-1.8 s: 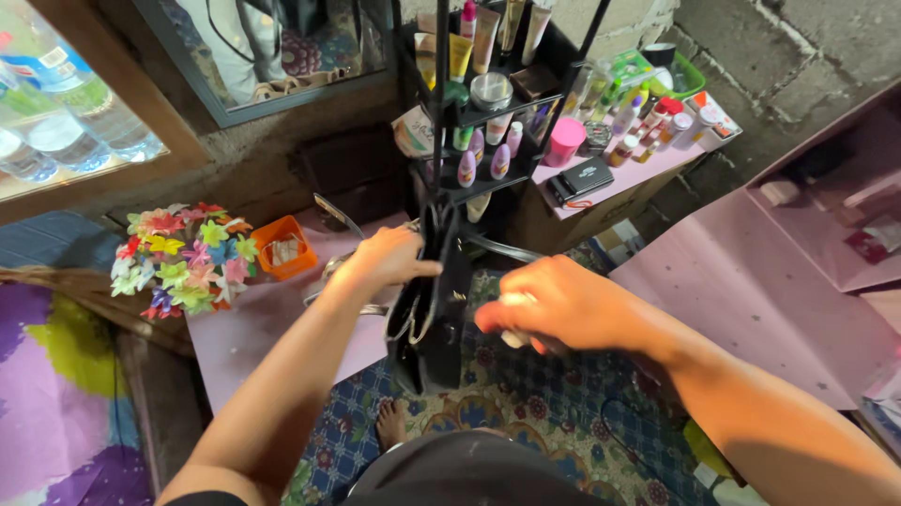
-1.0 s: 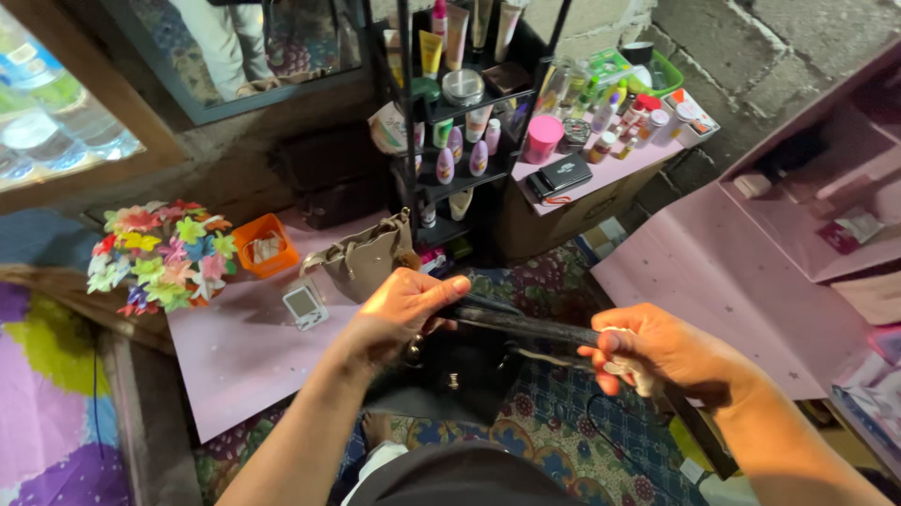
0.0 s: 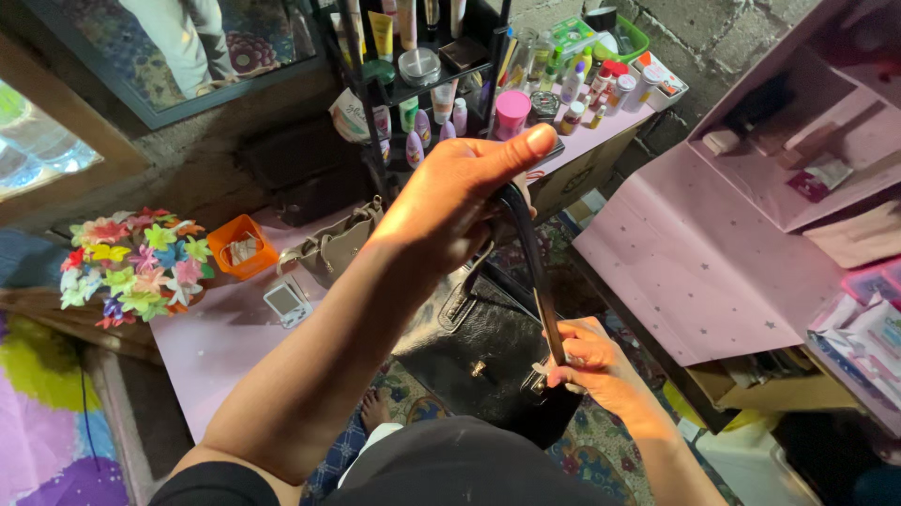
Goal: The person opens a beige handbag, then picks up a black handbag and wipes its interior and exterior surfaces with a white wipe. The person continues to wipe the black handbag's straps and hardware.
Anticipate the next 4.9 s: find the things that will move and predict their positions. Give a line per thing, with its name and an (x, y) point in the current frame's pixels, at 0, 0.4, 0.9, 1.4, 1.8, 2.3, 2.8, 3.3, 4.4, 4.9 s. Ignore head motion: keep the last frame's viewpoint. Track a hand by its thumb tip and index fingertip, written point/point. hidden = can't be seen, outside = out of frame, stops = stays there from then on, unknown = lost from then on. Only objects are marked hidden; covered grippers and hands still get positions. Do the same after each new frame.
black leather handbag: (486, 358) (524, 361) (440, 346) (467, 327) (476, 357) (489, 364) (474, 338) (456, 360) (476, 358) (449, 343)
white wipe: (574, 382) (617, 333) (489, 281) hidden hidden hidden (771, 313) (474, 222) (477, 248) (516, 223)
left hand: (538, 134)/(534, 178) (566, 243)/(541, 285) (380, 345)/(331, 369) (405, 377)/(399, 371) (441, 326)/(426, 255) (474, 279)/(469, 260) (479, 305)/(466, 292) (474, 283)/(474, 291) (466, 320)/(458, 254) (503, 266)/(512, 264)
right hand: (551, 374)/(547, 356) (610, 323)/(595, 336) (482, 284)/(479, 282) (469, 265)/(466, 258) (579, 443)/(553, 420) outside/(690, 490) (738, 328)/(748, 290) (471, 217)/(466, 210) (483, 249)/(483, 243) (521, 216)/(520, 213)

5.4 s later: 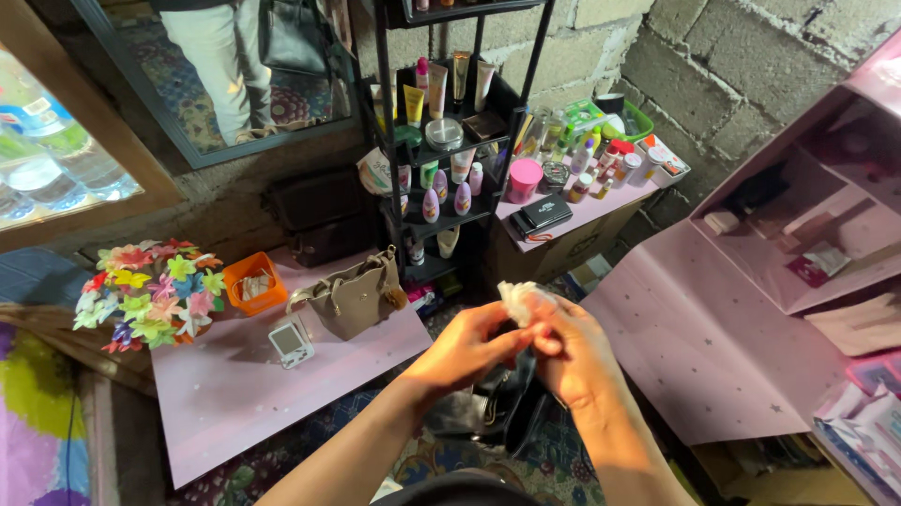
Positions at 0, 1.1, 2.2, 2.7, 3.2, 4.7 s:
black leather handbag: (493, 405) (471, 445) (480, 363) (466, 441) (431, 370) (413, 337)
white wipe: (524, 301) (536, 407) hidden hidden hidden (459, 411)
left hand: (529, 334)/(529, 331) (472, 407)/(481, 405) (404, 364)/(425, 269) (422, 440)/(425, 410) (434, 371)/(430, 372) (426, 333)/(436, 336)
right hand: (540, 298)/(529, 297) (547, 396)/(547, 383) (498, 418)/(509, 409) (488, 453)/(502, 443) (492, 400)/(496, 373) (444, 390)/(425, 380)

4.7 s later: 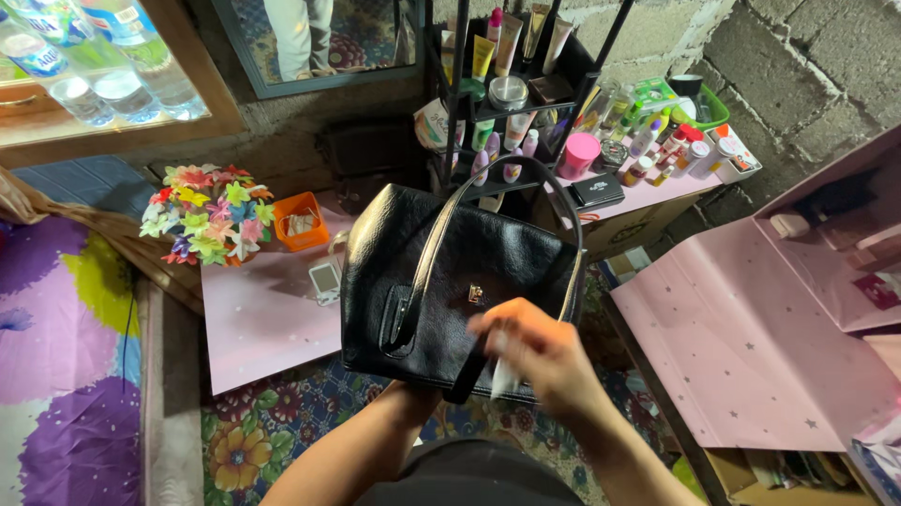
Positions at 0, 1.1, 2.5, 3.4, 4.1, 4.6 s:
black leather handbag: (458, 292) (476, 321) (467, 318) (474, 317) (473, 314) (466, 314)
white wipe: (503, 365) (510, 344) hidden hidden (514, 357) hidden
left hand: (471, 290)/(480, 295) (489, 320)/(500, 326) (482, 290)/(496, 294) (479, 302)/(497, 307) (470, 298)/(496, 302) (460, 287)/(492, 289)
right hand: (491, 342)/(473, 330) (493, 330)/(498, 311) (469, 374)/(486, 357) (496, 313)/(501, 305) (491, 302)/(507, 311) (487, 355)/(504, 333)

